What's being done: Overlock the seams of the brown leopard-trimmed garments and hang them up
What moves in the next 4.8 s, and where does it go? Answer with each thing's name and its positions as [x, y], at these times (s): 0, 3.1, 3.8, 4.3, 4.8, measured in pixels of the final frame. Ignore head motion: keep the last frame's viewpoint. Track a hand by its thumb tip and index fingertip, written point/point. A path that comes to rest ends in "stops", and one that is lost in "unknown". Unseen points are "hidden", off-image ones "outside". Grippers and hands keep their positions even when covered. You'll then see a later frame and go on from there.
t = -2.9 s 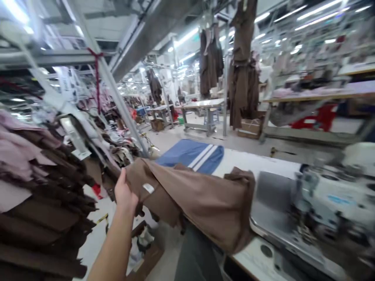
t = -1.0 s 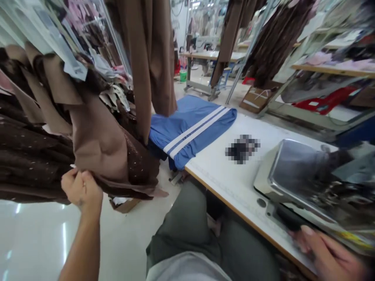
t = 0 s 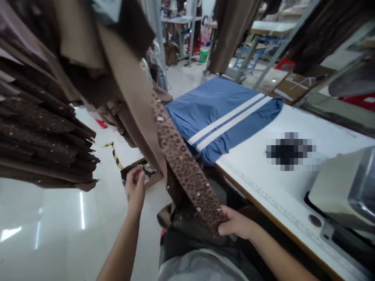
brown leopard-trimmed garment: [155, 133] [285, 163] [246, 179] [372, 219] outside
right hand: [216, 231]/[201, 219] [306, 242]/[271, 209] [292, 239]/[254, 205] outside outside/[374, 269]

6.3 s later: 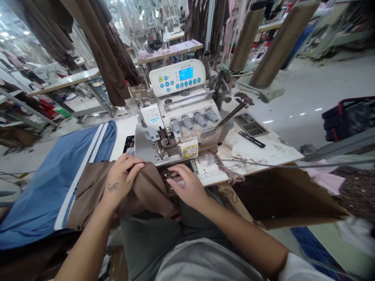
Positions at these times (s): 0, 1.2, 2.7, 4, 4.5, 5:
brown leopard-trimmed garment: [129, 194] [135, 188] [127, 202] [145, 184] [145, 172] [132, 169]
left hand: [141, 163]/[143, 164] [144, 152]/[142, 153] [77, 230]/[67, 243] [153, 150]/[149, 153] [144, 136]/[141, 136] [154, 180]/[154, 164]
right hand: [169, 180]/[167, 171] [168, 162]/[178, 159] [153, 212]/[151, 208] [176, 209]/[180, 212] [169, 184]/[173, 187] [165, 184]/[172, 191]

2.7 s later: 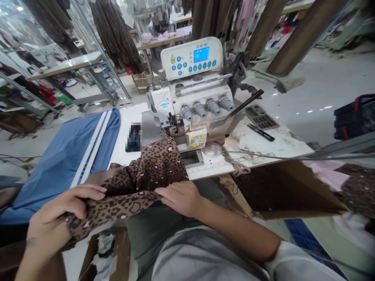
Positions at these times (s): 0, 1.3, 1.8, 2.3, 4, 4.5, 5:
brown leopard-trimmed garment: [135, 187] [151, 171] [152, 160] [139, 156] [126, 164] [124, 170] [133, 155]
left hand: [89, 209]/[80, 221] [160, 139]/[155, 142] [149, 125]/[147, 124] [161, 168]/[162, 152] [112, 186]/[109, 187] unknown
right hand: [160, 197]/[158, 194] [181, 197]/[184, 199] [176, 172]/[180, 176] [171, 172]/[178, 180] [169, 183]/[187, 189] [171, 180]/[186, 189] [172, 191]/[183, 200]

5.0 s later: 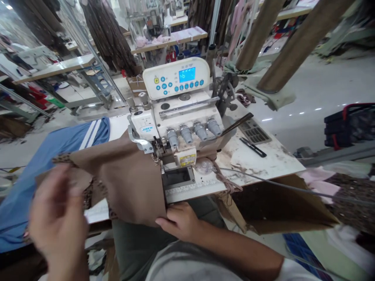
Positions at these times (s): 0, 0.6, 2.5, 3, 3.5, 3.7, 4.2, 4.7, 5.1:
brown leopard-trimmed garment: [114, 183] [94, 185] [91, 208] [121, 251] [131, 247] [126, 211] [146, 211] [151, 221] [147, 218]
left hand: [108, 187]/[99, 165] [145, 147]/[147, 142] [149, 235]/[154, 211] [95, 228]/[98, 227] [119, 194]/[130, 185] [106, 179]/[111, 169] [133, 175]/[134, 172] [147, 170]/[151, 169] [145, 166]/[146, 166]
right hand: [158, 220]/[170, 227] [155, 193]/[172, 202] [165, 182]/[169, 190] unknown

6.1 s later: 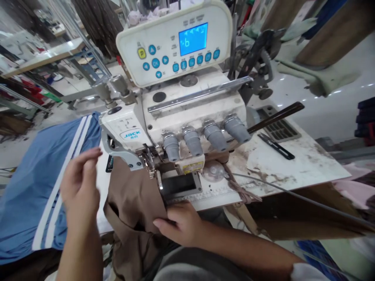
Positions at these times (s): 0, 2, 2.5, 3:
brown leopard-trimmed garment: [135, 215] [102, 259] [87, 221] [54, 219]
right hand: [154, 223]/[171, 230] [160, 249]/[172, 251] [146, 204]/[163, 216] [142, 249]/[148, 248]

